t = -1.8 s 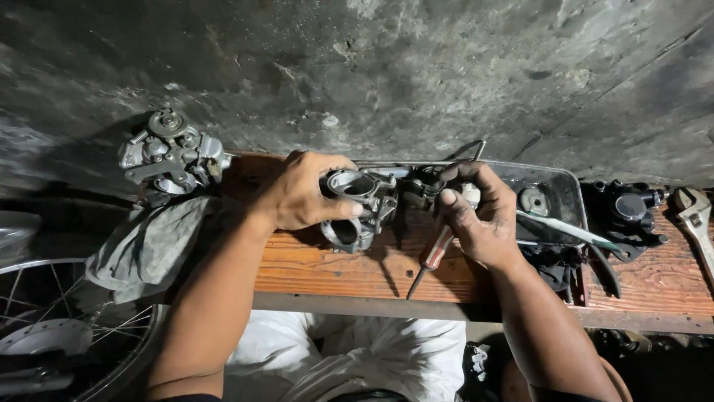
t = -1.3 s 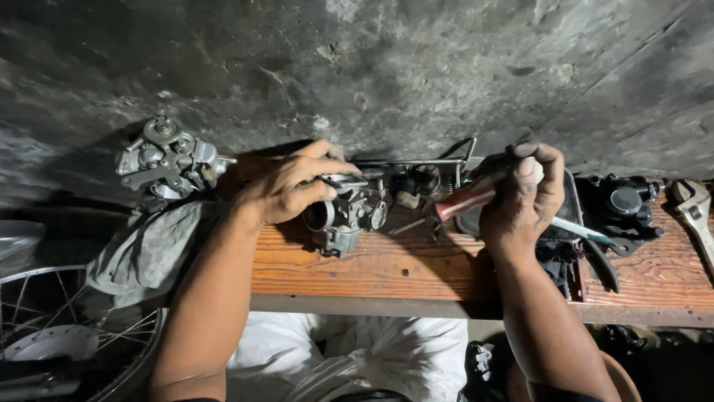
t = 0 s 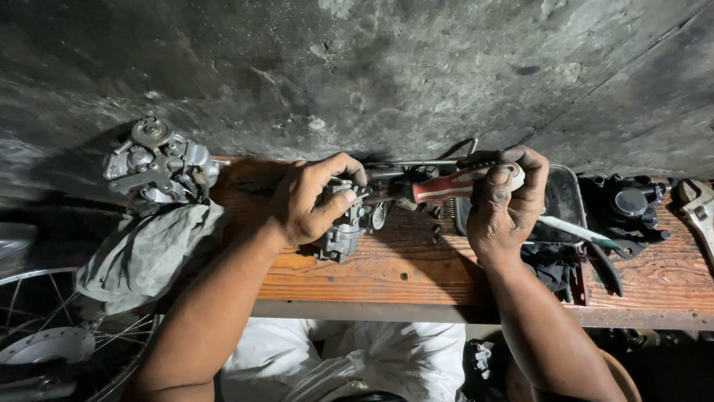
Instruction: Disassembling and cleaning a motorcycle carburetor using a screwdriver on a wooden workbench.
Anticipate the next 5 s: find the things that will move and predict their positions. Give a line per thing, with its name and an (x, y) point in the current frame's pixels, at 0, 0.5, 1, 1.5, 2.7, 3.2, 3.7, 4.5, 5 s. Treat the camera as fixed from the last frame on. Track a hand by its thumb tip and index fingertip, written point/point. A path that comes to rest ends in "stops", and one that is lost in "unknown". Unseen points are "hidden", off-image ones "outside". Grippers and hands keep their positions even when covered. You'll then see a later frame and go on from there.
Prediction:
right hand: (516, 174)/(517, 164) (501, 190)/(487, 171) (498, 184)/(492, 178) (501, 192)/(493, 175) (501, 186)/(491, 173) (503, 189)/(492, 173) (502, 188)/(490, 172) stops

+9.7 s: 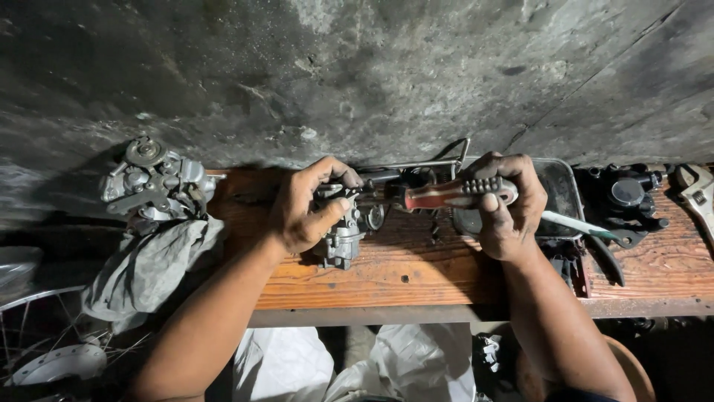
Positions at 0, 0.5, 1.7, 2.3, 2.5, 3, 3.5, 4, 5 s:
right hand: (491, 199)/(483, 175) (477, 176)/(480, 178) (487, 210)/(485, 163) (498, 189)/(479, 161) (481, 190)/(492, 155) (488, 183)/(490, 155) (492, 187)/(486, 155) (483, 205)/(494, 156) (459, 213)/(495, 160)

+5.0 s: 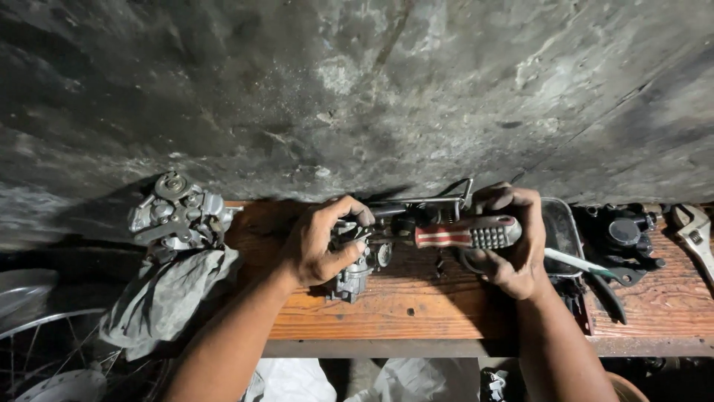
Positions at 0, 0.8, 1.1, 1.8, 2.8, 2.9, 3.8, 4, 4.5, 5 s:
left hand: (365, 242)/(368, 221) (366, 241)/(367, 220) (366, 241)/(368, 219) (365, 242)/(368, 222) (358, 251)/(389, 230) (359, 252)/(389, 246) (360, 265)/(379, 261) (362, 260)/(377, 259) stops
right hand: (464, 251)/(497, 202) (497, 238)/(496, 194) (481, 239)/(499, 199) (471, 252)/(498, 203) (478, 232)/(504, 195) (476, 231)/(501, 195) (501, 228)/(503, 192) (489, 221)/(509, 190) (485, 230)/(504, 195) (488, 224)/(504, 188)

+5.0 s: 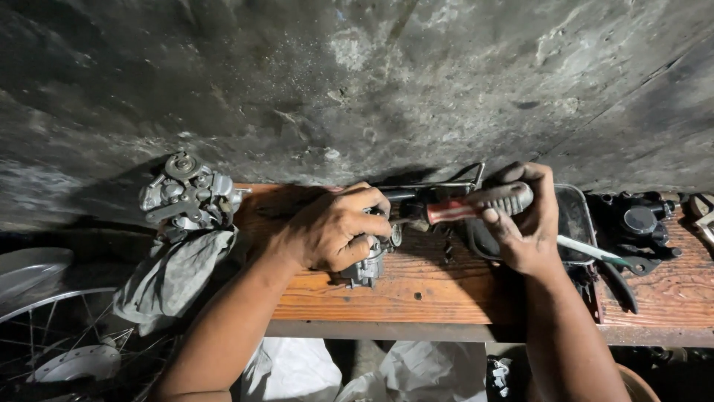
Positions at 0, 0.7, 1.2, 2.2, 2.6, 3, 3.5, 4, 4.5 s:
red and white handled screwdriver: (460, 208) (464, 216) (464, 217) (462, 213) (488, 214) (459, 221) (455, 222) (456, 230) (458, 232)
right hand: (499, 209)/(516, 173) (497, 231)/(528, 180) (494, 233)/(521, 183) (489, 226)/(519, 195) (519, 223)/(545, 189) (488, 228)/(513, 196) (485, 228)/(508, 198) (479, 238)/(518, 202) (482, 241)/(504, 205)

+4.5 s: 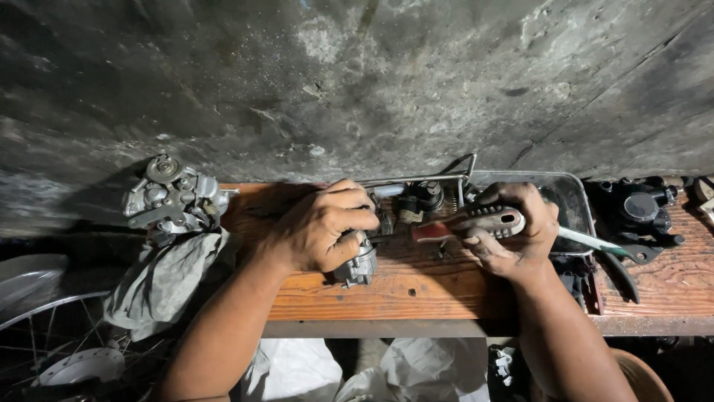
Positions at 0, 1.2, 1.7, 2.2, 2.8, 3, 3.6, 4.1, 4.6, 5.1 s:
red and white handled screwdriver: (448, 228) (448, 226) (451, 228) (449, 225) (451, 221) (449, 220) (451, 220) (449, 218) (448, 202) (449, 197)
left hand: (359, 237)/(378, 234) (362, 238)/(366, 238) (363, 240)/(368, 239) (365, 240)/(367, 238) (362, 241)/(371, 239) (362, 240)/(369, 239) (364, 242)/(368, 239) (364, 240)/(368, 237) (365, 223)/(376, 221) (366, 225)/(374, 223)
right hand: (472, 236)/(495, 198) (497, 219)/(496, 199) (483, 231)/(487, 204) (494, 237)/(498, 191) (480, 234)/(498, 185) (485, 235)/(502, 187) (505, 234)/(496, 187) (502, 217)/(502, 181) (477, 197)/(491, 168) (481, 189)/(502, 150)

